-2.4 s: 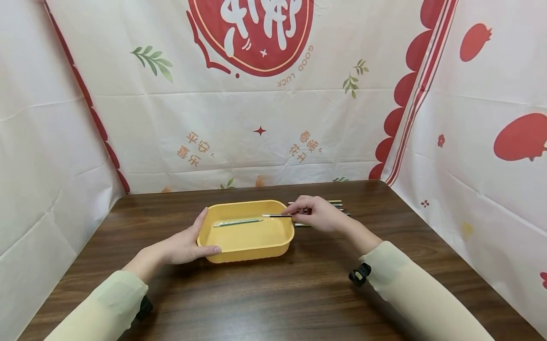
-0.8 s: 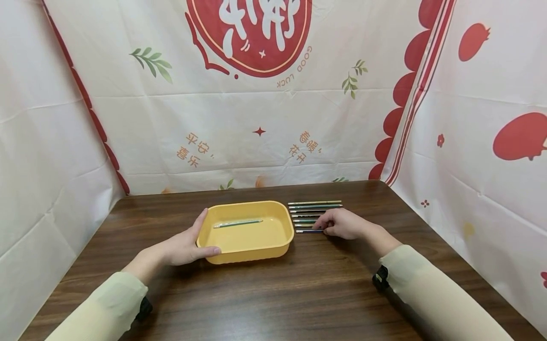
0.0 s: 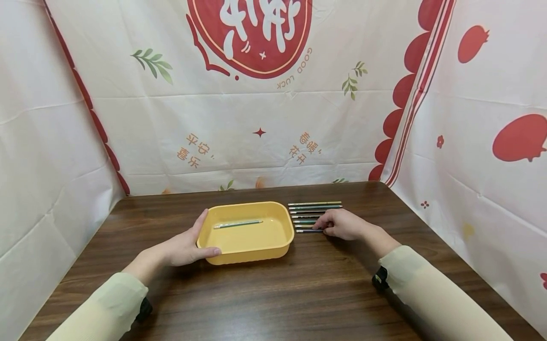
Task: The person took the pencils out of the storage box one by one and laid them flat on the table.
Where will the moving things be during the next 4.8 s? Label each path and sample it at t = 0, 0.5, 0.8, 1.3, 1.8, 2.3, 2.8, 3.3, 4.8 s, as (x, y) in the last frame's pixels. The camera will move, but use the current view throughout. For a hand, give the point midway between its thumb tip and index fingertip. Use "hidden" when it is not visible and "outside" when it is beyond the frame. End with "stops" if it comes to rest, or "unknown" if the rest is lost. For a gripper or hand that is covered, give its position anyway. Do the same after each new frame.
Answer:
right hand: (328, 230) (325, 225) (313, 221) (297, 219) (278, 217) (254, 217) (249, 221) (250, 226) (251, 230)

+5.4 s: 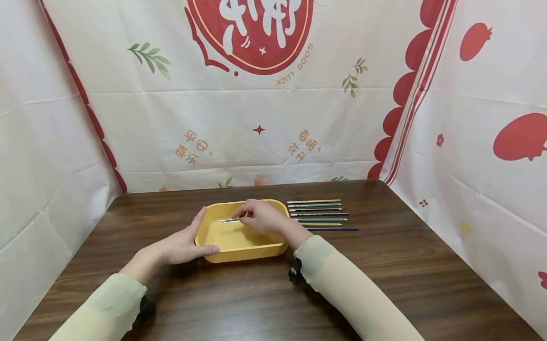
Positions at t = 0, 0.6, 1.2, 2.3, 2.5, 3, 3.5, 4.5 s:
teal green pencil: (243, 218) (261, 210) (291, 212) (329, 228) (330, 231) (328, 237) stops
right hand: (245, 220) (263, 212) (290, 212) (328, 227) (327, 232) stops

